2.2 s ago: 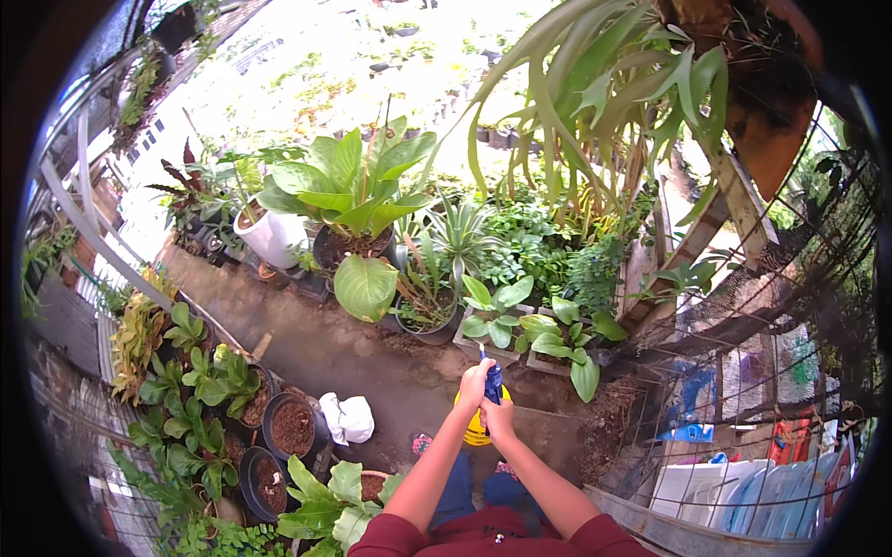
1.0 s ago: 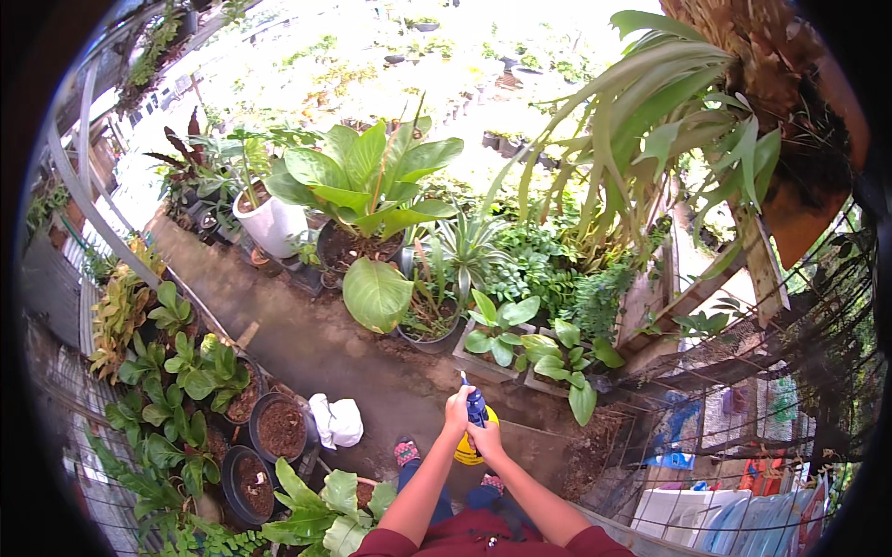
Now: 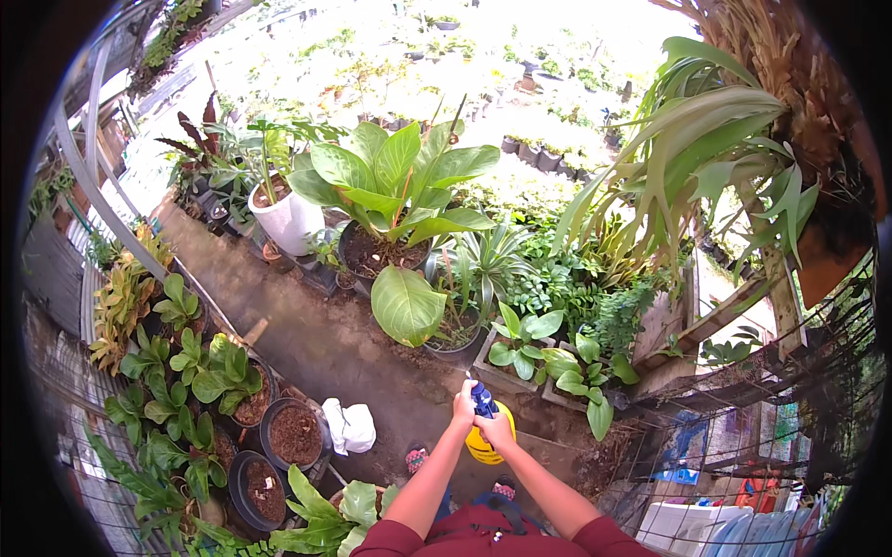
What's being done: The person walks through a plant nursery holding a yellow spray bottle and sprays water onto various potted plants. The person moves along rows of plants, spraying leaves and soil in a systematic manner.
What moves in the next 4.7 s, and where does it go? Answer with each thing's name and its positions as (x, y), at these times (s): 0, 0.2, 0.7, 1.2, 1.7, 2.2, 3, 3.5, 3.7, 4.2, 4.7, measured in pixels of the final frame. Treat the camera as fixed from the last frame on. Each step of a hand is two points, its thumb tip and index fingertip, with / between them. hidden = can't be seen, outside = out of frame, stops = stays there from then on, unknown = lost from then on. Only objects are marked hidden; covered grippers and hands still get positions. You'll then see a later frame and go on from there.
yellow spray bottle with blue pump top: (486, 423) (485, 424) (489, 404) (487, 403) (489, 417) (496, 395) (472, 393) (453, 386) (449, 402) (411, 353) (399, 364)
left hand: (473, 377)/(483, 387) (473, 373)/(480, 381) (479, 356)/(486, 368) (480, 352)/(490, 368) (483, 367)/(492, 383) (497, 352)/(501, 368) (460, 340)/(473, 353) (444, 331)/(458, 344) (442, 341)/(451, 354) (409, 306)/(415, 318) (410, 318)/(412, 329)
right hand: (475, 416)/(483, 423) (476, 410)/(481, 418) (477, 395)/(484, 403) (481, 391)/(486, 398) (482, 406)/(487, 412) (490, 391)/(495, 398) (465, 388)/(475, 397) (447, 381)/(456, 392) (442, 388)/(451, 399) (406, 356)/(414, 369) (397, 358)/(403, 369)

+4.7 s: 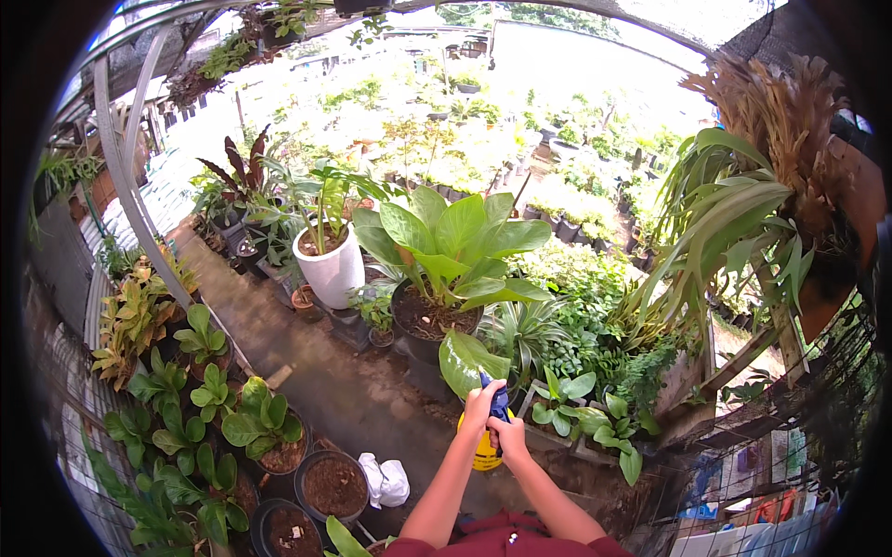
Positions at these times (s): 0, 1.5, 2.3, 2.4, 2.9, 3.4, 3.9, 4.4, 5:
yellow spray bottle with blue pump top: (489, 425) (574, 428) (622, 419) (618, 425) (593, 396) (548, 374) (547, 363) (561, 359) (544, 383)
left hand: (499, 383)/(500, 393) (598, 405)/(589, 409) (636, 406)/(629, 405) (633, 407)/(626, 407) (602, 387)/(594, 384) (569, 361)/(563, 360) (569, 351)/(562, 350) (582, 348)/(575, 346) (564, 371)/(558, 371)
right hand: (488, 420)/(494, 429) (570, 421)/(575, 427) (618, 413)/(621, 419) (617, 413)/(619, 419) (585, 393)/(589, 401) (550, 368)/(550, 372) (550, 354)/(551, 359) (565, 350)/(564, 354) (548, 370)/(549, 376)

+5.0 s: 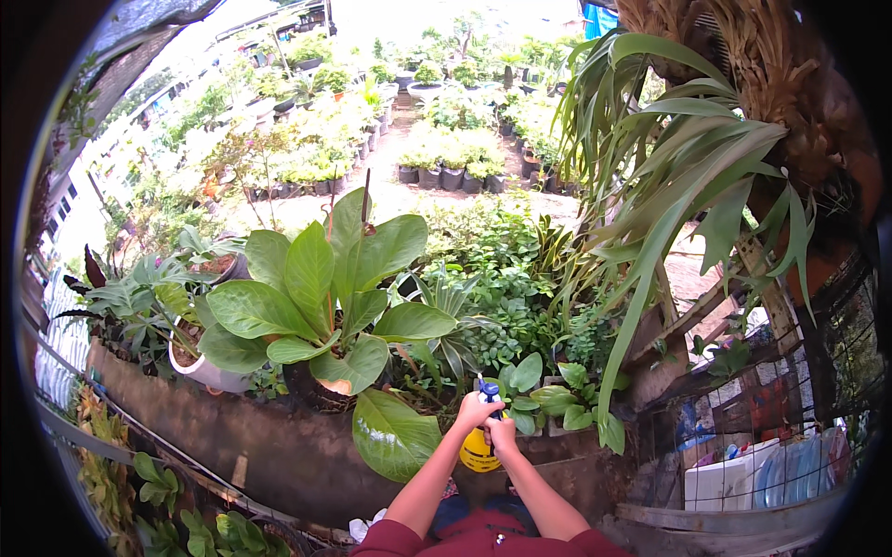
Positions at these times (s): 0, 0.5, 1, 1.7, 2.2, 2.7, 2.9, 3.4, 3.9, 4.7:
yellow spray bottle with blue pump top: (484, 432) (491, 380) (498, 434) (501, 408) (515, 401) (539, 431) (528, 444) (433, 397) (390, 439) (326, 439)
left hand: (502, 405)/(495, 405) (507, 361)/(493, 356) (513, 402)/(504, 408) (512, 384)/(500, 383) (530, 378)/(519, 377) (554, 410)/(543, 408) (539, 423)/(527, 420) (412, 383)/(413, 342) (396, 427)/(361, 395) (309, 435)/(317, 422)
right hand: (483, 418)/(487, 425) (484, 380)/(491, 390) (496, 419)/(501, 425) (493, 402)/(502, 411) (513, 394)/(520, 403) (534, 425)/(540, 434) (521, 441)/(527, 447) (434, 393)/(446, 402) (371, 425)/(379, 428) (308, 423)/(312, 426)

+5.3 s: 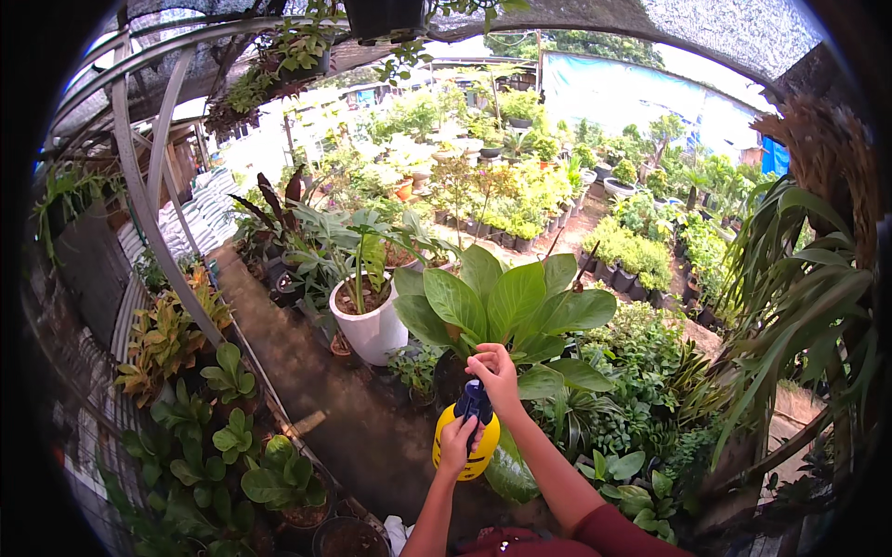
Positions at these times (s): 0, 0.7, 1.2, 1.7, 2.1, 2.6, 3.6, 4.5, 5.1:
yellow spray bottle with blue pump top: (467, 429) (459, 416) (448, 429) (450, 441) (440, 424) (449, 406) (542, 442) (573, 472) (493, 520)
left hand: (470, 417)/(479, 427) (461, 412)/(455, 420) (456, 428)/(451, 435) (456, 427)/(451, 435) (449, 418)/(446, 422) (451, 410)/(448, 416) (551, 427)/(544, 434) (568, 473)/(562, 482) (493, 517)/(491, 525)
right hand: (475, 356)/(474, 359) (411, 325)/(428, 352) (401, 344)/(419, 366) (424, 373)/(434, 383) (420, 356)/(432, 366) (419, 332)/(430, 346) (522, 372)/(528, 380) (552, 398)/(557, 410) (460, 478)/(470, 483)

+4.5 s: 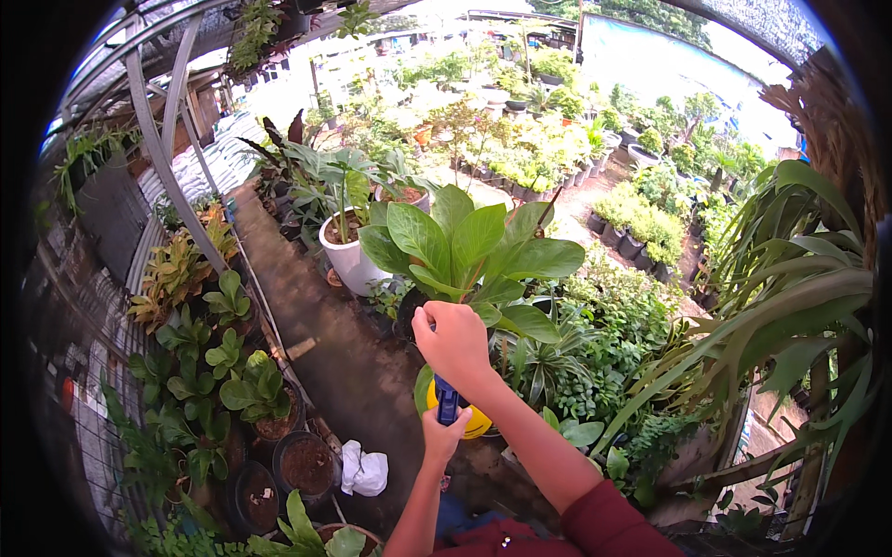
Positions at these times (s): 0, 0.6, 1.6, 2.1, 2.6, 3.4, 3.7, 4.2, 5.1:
yellow spray bottle with blue pump top: (456, 404) (397, 441) (356, 410) (379, 429) (418, 422) (484, 398) (498, 434) (487, 357) (542, 393)
left hand: (467, 410)/(461, 418) (402, 440)/(400, 448) (379, 421)/(373, 427) (391, 427)/(386, 432) (431, 420)/(427, 426) (491, 393)/(502, 398) (483, 429)/(482, 419) (503, 409)/(449, 360) (539, 436)/(503, 381)
right hand: (421, 313)/(432, 329) (368, 389)/(379, 397) (336, 340)/(346, 353) (366, 360)/(375, 371) (417, 348)/(425, 360) (489, 399)/(501, 384) (499, 402)/(507, 411) (495, 370)/(496, 382) (539, 401)/(541, 410)

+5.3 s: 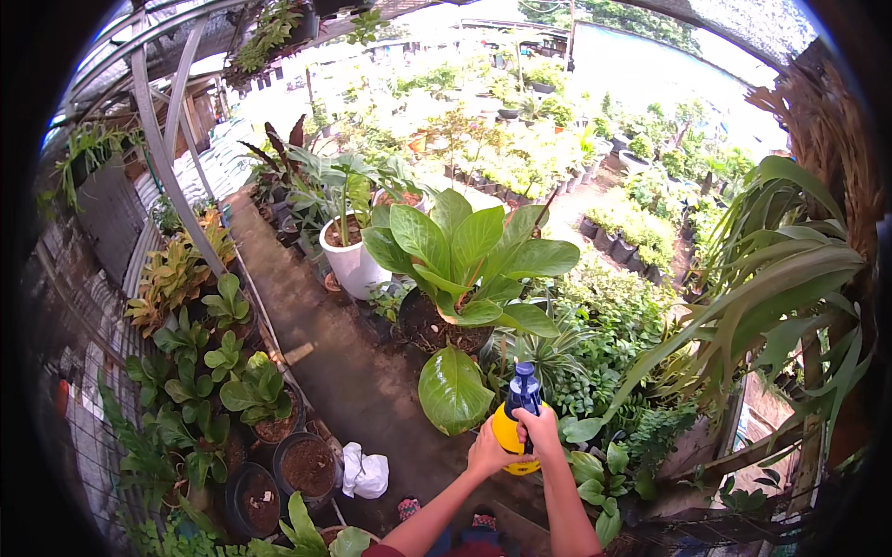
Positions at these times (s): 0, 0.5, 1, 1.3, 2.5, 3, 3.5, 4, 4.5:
yellow spray bottle with blue pump top: (520, 422) (453, 417) (442, 416) (461, 420) (448, 419) (329, 372) (329, 292) (341, 220) (337, 236)
left hand: (532, 458)/(495, 414) (462, 454)/(431, 410) (442, 451)/(432, 404) (456, 456)/(457, 411) (448, 454)/(442, 414) (354, 405)/(320, 371) (349, 322)/(326, 295) (336, 195)/(347, 205) (330, 213)/(339, 220)
right hand: (517, 411)/(522, 421) (455, 405)/(458, 416) (445, 397)/(447, 409) (462, 398)/(462, 411) (436, 399)/(439, 409) (311, 368)/(320, 376) (318, 277)/(323, 284) (331, 221)/(337, 224) (327, 223)/(330, 228)

